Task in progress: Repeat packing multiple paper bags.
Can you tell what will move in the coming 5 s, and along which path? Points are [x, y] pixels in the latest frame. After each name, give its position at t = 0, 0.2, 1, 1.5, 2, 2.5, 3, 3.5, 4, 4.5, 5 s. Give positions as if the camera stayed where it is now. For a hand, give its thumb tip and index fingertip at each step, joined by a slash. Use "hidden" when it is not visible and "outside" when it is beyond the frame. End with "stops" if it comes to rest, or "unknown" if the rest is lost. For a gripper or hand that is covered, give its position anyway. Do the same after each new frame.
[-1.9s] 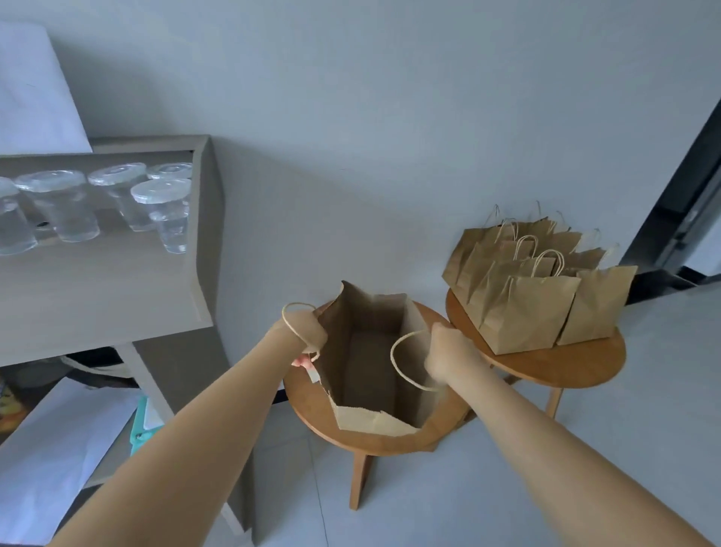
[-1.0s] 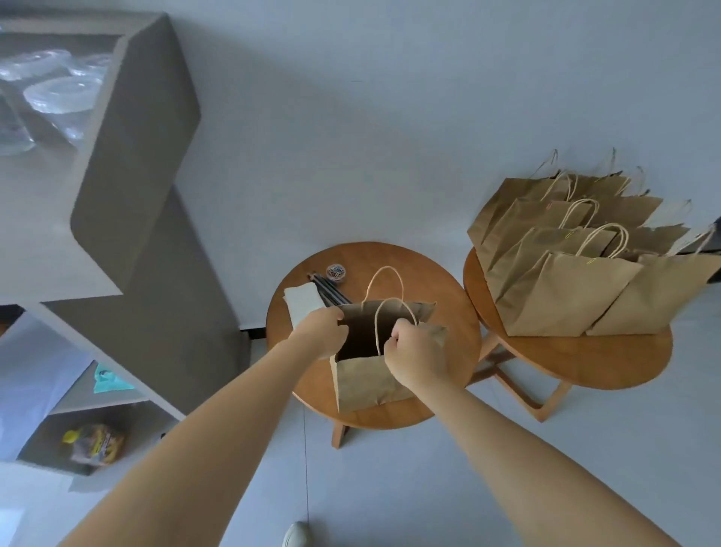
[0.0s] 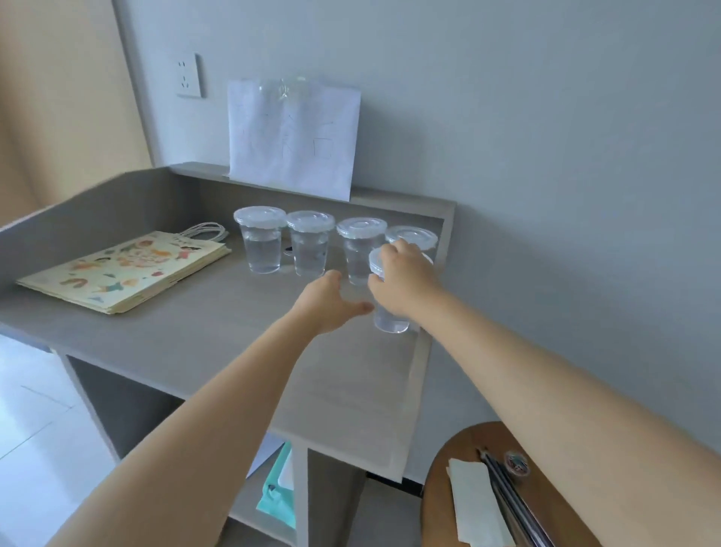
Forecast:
clear lidded plastic cup: [392, 293] [392, 290] [366, 340] outside outside outside outside outside outside outside outside
left hand: [370, 303]/[338, 276] [391, 289]/[366, 261] [393, 364]/[376, 338] outside outside outside outside outside outside [511, 497]/[516, 495] [469, 509]/[459, 509]
right hand: [374, 267]/[384, 260] [362, 269]/[382, 259] [338, 317]/[354, 300] outside/[415, 445] outside outside outside outside outside [590, 465]/[588, 477] [511, 513]/[506, 514]

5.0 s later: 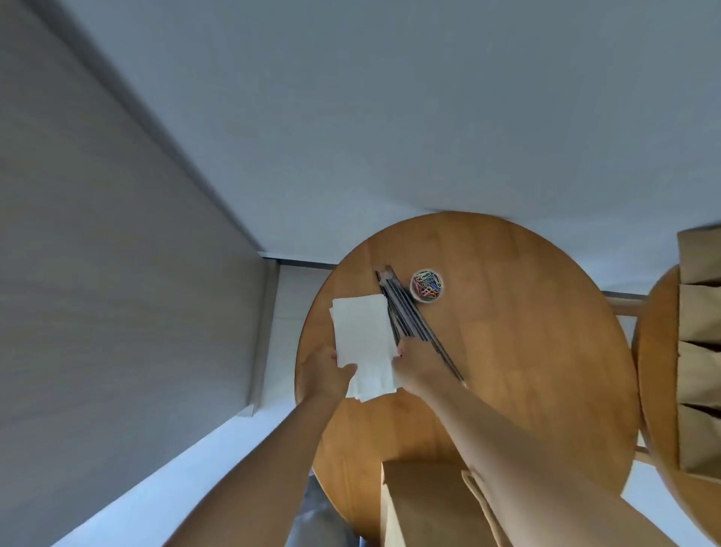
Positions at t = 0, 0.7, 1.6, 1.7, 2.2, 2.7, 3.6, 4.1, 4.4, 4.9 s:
brown paper bag: [434, 508] [434, 508] [434, 508] [434, 508] [434, 508] [466, 494] [471, 505] stops
white paper napkin: [365, 344] [374, 348] [381, 350] [393, 355] outside outside outside stops
wrapped black straw: hidden hidden [388, 346] [401, 362] outside outside hidden hidden hidden hidden
left hand: [354, 361]/[341, 361] [353, 366]/[352, 366] [383, 345]/[381, 358] [406, 349]/[399, 365] outside outside [497, 460]/[480, 449] [401, 333]/[406, 355] [396, 326]/[397, 340] [394, 329]/[395, 349]
right hand: [407, 357]/[398, 362] [400, 369]/[399, 372] [375, 370]/[395, 410] [382, 392]/[403, 436] outside outside outside/[663, 527] [439, 304]/[433, 316] [423, 289]/[417, 300] [429, 279]/[419, 293]

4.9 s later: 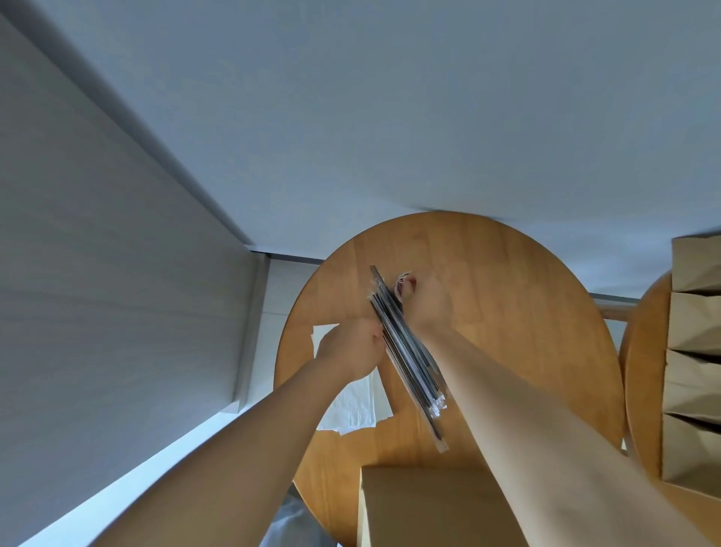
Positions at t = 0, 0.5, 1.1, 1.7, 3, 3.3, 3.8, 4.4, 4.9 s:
brown paper bag: [437, 508] [437, 508] [437, 508] [456, 502] [463, 529] [467, 546] outside outside outside
red paper clip: hidden [445, 292] [548, 482] outside hidden hidden outside outside outside
left hand: [374, 334]/[375, 354] [392, 347]/[393, 368] [451, 509]/[453, 492] outside outside outside outside outside unknown
right hand: [413, 282]/[403, 297] [446, 287]/[436, 286] [554, 483]/[543, 488] outside outside outside outside outside unknown

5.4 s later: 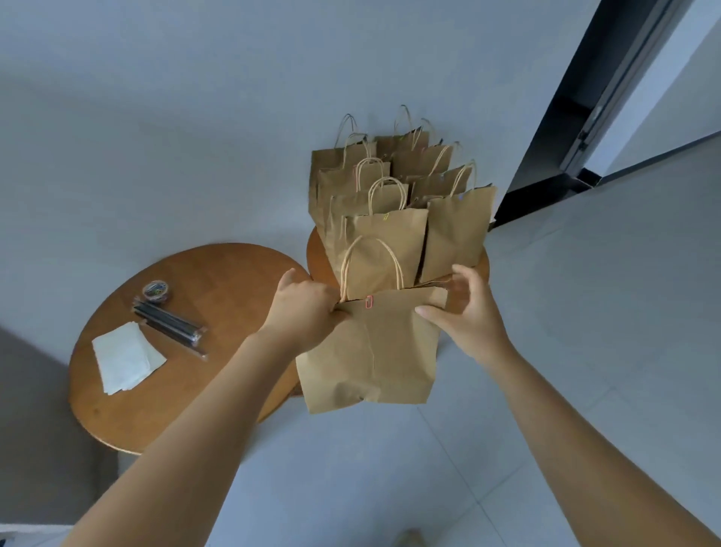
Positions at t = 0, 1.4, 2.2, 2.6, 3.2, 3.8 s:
brown paper bag: [370, 347] [427, 292] [427, 281] [431, 276] stops
red paper clip: [370, 301] hidden [473, 222] [488, 233] hidden hidden
left hand: [349, 298]/[334, 303] [428, 235]/[413, 243] [419, 242]/[412, 230] [348, 292]/[324, 275] outside unknown
right hand: [414, 309]/[440, 274] [462, 236]/[467, 233] [470, 224]/[467, 226] [387, 262]/[361, 238] outside unknown

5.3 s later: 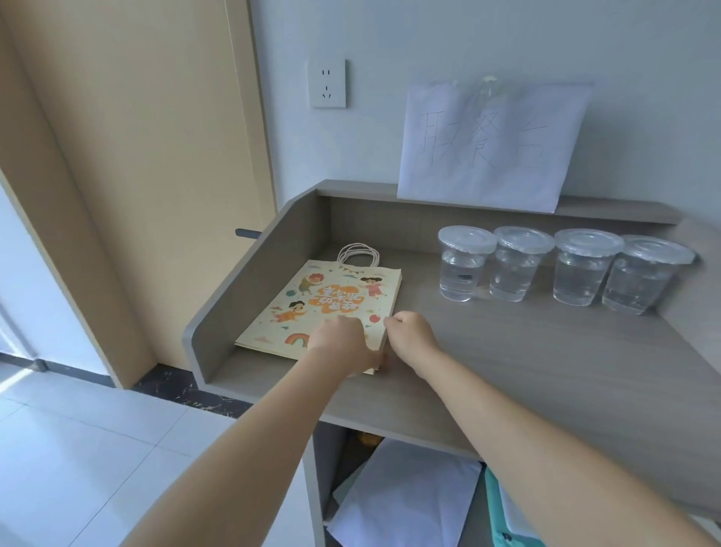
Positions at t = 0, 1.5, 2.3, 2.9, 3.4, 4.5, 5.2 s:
cream cartoon-printed paper bag: [327, 308] outside outside outside outside outside outside
left hand: [382, 348]/[353, 342] outside unknown

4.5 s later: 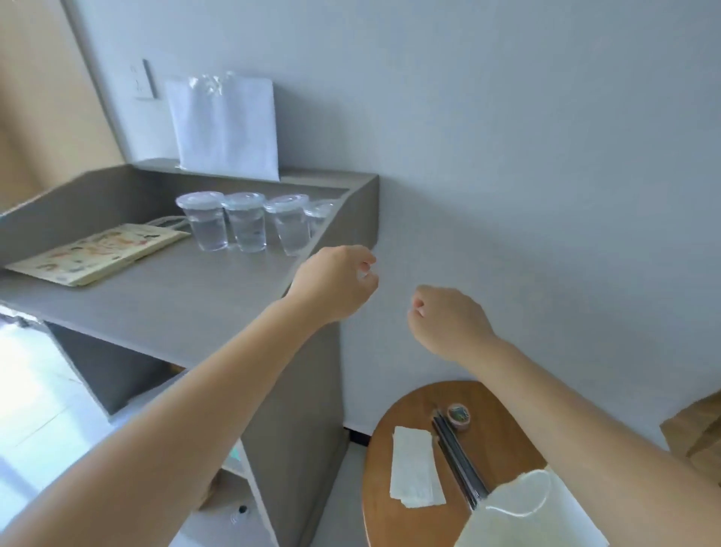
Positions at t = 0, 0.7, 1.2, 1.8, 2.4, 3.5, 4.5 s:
cream cartoon-printed paper bag: [530, 517] [530, 517] [530, 517] [530, 517] [530, 517] outside outside
clear lidded plastic cup: [320, 213] [321, 228] [317, 238] [219, 306] outside [639, 530] hidden
left hand: [373, 270]/[375, 259] [322, 249]/[314, 243] [333, 249]/[324, 238] [253, 324]/[227, 301] outside/[387, 544] [480, 496]/[496, 476] outside/[493, 477]
right hand: [420, 306]/[427, 318] [301, 206]/[312, 199] [296, 209]/[310, 212] [182, 284]/[215, 275] outside/[372, 528] [607, 538]/[656, 494] outside/[500, 524]

